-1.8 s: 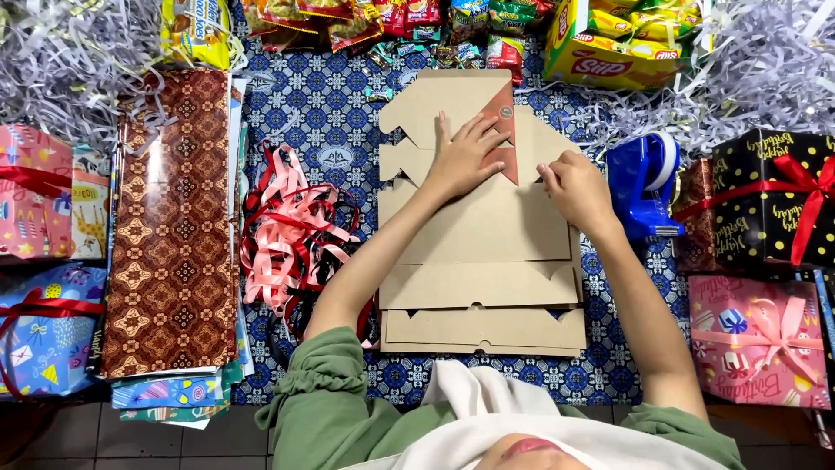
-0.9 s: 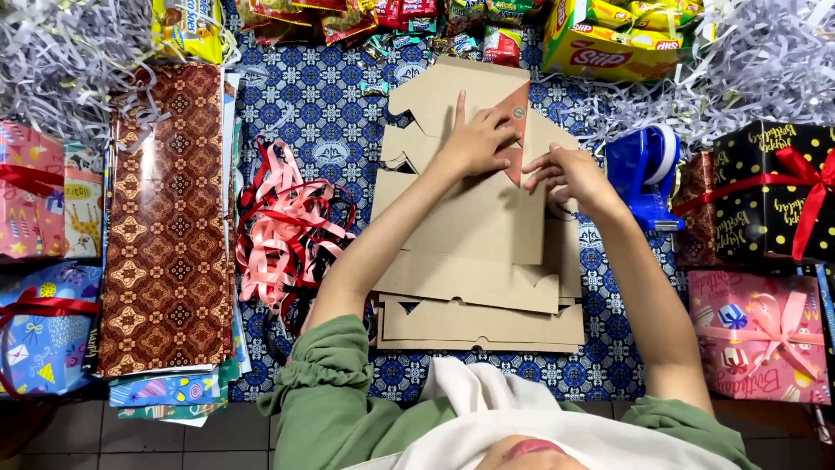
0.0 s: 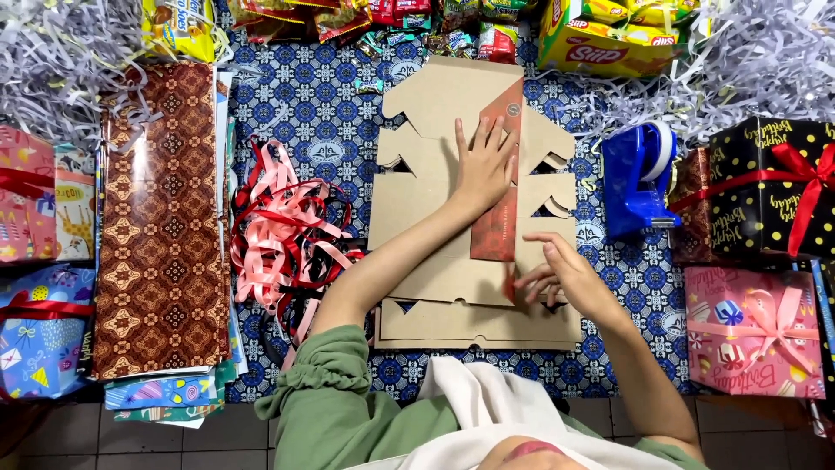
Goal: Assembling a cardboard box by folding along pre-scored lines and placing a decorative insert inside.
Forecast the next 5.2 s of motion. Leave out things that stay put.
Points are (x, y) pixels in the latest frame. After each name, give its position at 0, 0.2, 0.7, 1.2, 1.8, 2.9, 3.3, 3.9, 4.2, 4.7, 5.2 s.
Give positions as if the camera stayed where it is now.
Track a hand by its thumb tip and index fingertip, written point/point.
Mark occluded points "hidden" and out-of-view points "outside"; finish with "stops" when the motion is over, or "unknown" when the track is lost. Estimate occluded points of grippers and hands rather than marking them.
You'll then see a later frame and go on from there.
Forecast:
brown die-cut cardboard box with red outer side: (453, 180) (453, 183) (455, 182) (463, 187) (460, 182) (468, 178) (466, 177) (471, 178) (471, 177) stops
left hand: (514, 159)/(516, 132) (520, 155)/(522, 127) (519, 149)/(523, 116) (473, 110)/(461, 92) (435, 106)/(425, 83) (397, 136)/(396, 126) (407, 145)/(400, 131) (390, 203)/(367, 175) (390, 192)/(377, 179) (424, 211)/(440, 201) (442, 240)/(448, 206)
right hand: (548, 245)/(525, 237) (491, 253)/(495, 242) (468, 258)/(496, 216) (478, 339)/(475, 318) (455, 189)/(452, 163) (437, 134)/(442, 115) (446, 151)/(450, 113) (433, 152)/(442, 126) (433, 153)/(440, 130) (433, 154)/(447, 123) (444, 146)/(452, 115)

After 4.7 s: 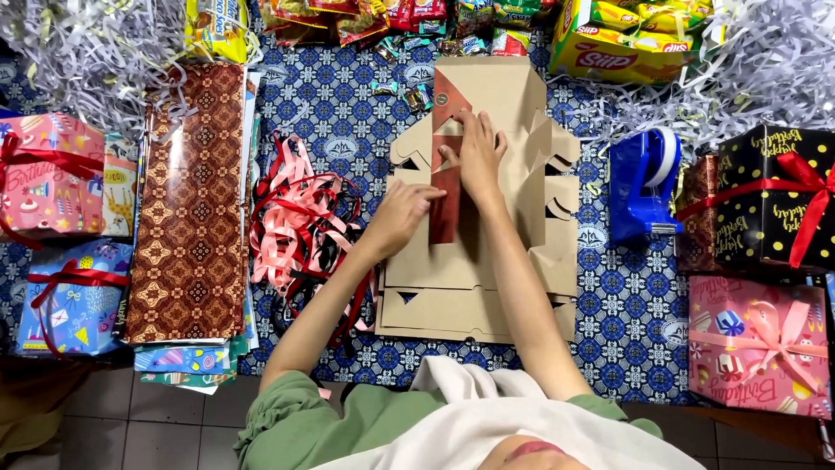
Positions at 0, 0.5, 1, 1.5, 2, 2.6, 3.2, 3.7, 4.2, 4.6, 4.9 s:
brown die-cut cardboard box with red outer side: (479, 175) (482, 176) (481, 175) (480, 176) (480, 175) (480, 176) (479, 189) (485, 187) (476, 202) (473, 197) (458, 148)
left hand: (426, 201)/(444, 193) (444, 231)/(452, 200) (446, 233)/(452, 205) (426, 250)/(400, 249) (438, 257)/(446, 245) (463, 249)/(462, 224) (448, 223)/(445, 183) (452, 238)/(424, 196) (442, 229)/(439, 223) (429, 240)/(440, 246) (448, 191)/(461, 194)
right hand: (442, 150)/(457, 120) (452, 141)/(462, 112) (444, 144)/(454, 114) (449, 144)/(446, 123) (444, 149)/(447, 123) (427, 141)/(441, 108) (436, 245)/(457, 192) (474, 255)/(444, 219) (585, 211)/(610, 189) (646, 170)/(643, 157) (606, 105)/(606, 89)

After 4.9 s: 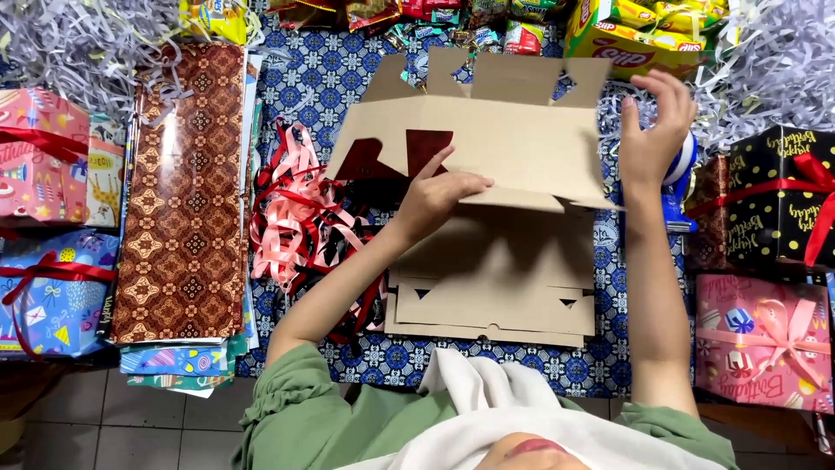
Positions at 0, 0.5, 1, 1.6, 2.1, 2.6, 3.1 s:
brown die-cut cardboard box with red outer side: (483, 138) (467, 121) (471, 119) (467, 118) (466, 116) (474, 120) (477, 118)
left hand: (470, 182)/(483, 186) (480, 165)/(486, 167) (486, 157)/(488, 160) (478, 150)/(481, 155) (481, 163)/(468, 126) (464, 171)/(466, 167) (464, 182)/(468, 181)
right hand: (632, 98)/(633, 82) (574, 208)/(564, 197) (534, 166)/(530, 169) (506, 162)/(511, 168) (505, 161)/(522, 164) (520, 163)/(521, 164) (520, 162)/(519, 164)

